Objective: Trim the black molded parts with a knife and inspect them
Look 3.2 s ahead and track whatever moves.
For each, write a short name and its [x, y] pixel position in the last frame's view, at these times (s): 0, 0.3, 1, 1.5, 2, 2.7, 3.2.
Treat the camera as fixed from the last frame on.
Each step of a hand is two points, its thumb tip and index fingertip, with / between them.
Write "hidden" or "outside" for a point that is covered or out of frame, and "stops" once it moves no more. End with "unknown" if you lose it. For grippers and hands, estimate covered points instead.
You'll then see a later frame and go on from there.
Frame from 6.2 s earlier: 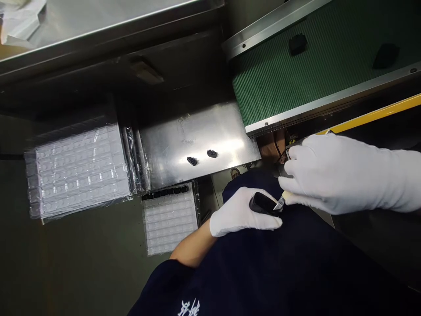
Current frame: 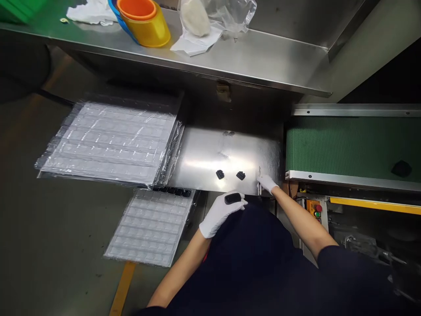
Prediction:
small trimming knife: [259, 180] [292, 199] [394, 288] [380, 286] [328, 231] [281, 187] hidden
oblong black molded part: [233, 198] [261, 209] [313, 260] [316, 263] [301, 252] [271, 231] [240, 211]
left hand: [247, 203]/[245, 198] [276, 221]/[274, 213] [336, 293]/[328, 272] [342, 298]/[331, 277] [324, 282]/[316, 265] [285, 248]/[284, 235] [254, 221]/[254, 214]
right hand: [254, 180]/[255, 181] [283, 200]/[276, 197] [343, 256]/[354, 255] [343, 259]/[357, 259] [315, 241]/[317, 225] [276, 191]/[287, 197] unknown

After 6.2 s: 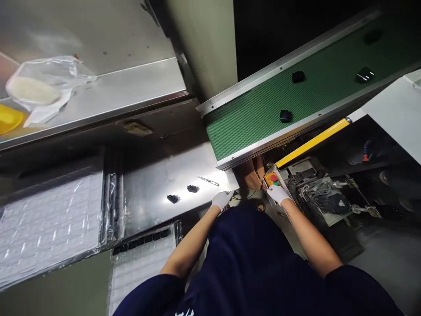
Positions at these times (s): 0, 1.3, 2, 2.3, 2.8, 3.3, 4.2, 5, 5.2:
black molded connector part: [173, 198] hidden [209, 197] [212, 201] [208, 204] [201, 202] [187, 204] [166, 202] [166, 202]
black-handled metal file: hidden [223, 202] [225, 200] [228, 200] [228, 199] [229, 202] [221, 203] [238, 203] [240, 203]
right hand: [265, 192]/[268, 191] [222, 207]/[229, 209] [229, 204]/[237, 206] [232, 204]/[241, 205] [234, 204]/[241, 206] [233, 206]/[241, 207] [225, 209]/[233, 211] [240, 214]/[245, 211] [244, 215]/[247, 211]

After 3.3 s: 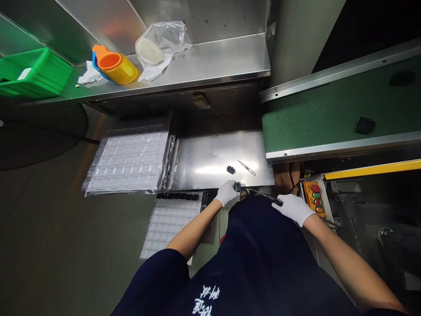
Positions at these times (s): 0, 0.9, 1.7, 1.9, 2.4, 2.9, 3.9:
black molded connector part: [237, 186] [224, 183] [207, 175] stops
black molded connector part: [231, 169] [231, 169] [230, 170] [230, 170] [249, 183] [249, 189] [244, 186]
black-handled metal file: [268, 197] [259, 196] [275, 202] [277, 202] [273, 199] [271, 200] [268, 198]
left hand: [239, 192]/[238, 189] [225, 179]/[230, 182] unknown
right hand: [273, 203]/[279, 208] [263, 203]/[268, 207] [277, 214]/[280, 212] [280, 216]/[282, 213] [277, 206]/[282, 211] [278, 210]/[281, 206] [272, 203]/[277, 208]

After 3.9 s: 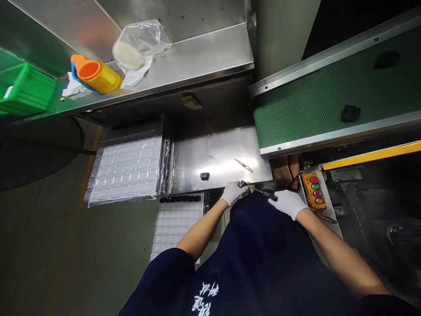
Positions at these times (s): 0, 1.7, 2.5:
black molded connector part: [242, 183] [188, 185] [186, 182]
left hand: [247, 187]/[242, 189] [187, 180]/[198, 188] [191, 179]/[190, 192]

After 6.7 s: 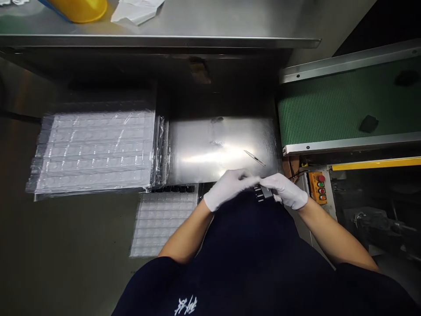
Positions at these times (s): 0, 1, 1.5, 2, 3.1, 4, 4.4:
black molded connector part: [263, 192] [258, 187] [250, 188] [259, 182] [250, 173] [262, 176] [263, 179]
left hand: [260, 180]/[253, 185] [249, 187]/[246, 203] [251, 196]/[248, 202] [257, 191]/[257, 197] [258, 181]/[255, 195] [268, 185]/[262, 194] [265, 188]/[259, 198]
right hand: [257, 181]/[265, 194] [264, 185]/[252, 194] [254, 179]/[245, 195] [270, 170]/[253, 194] unknown

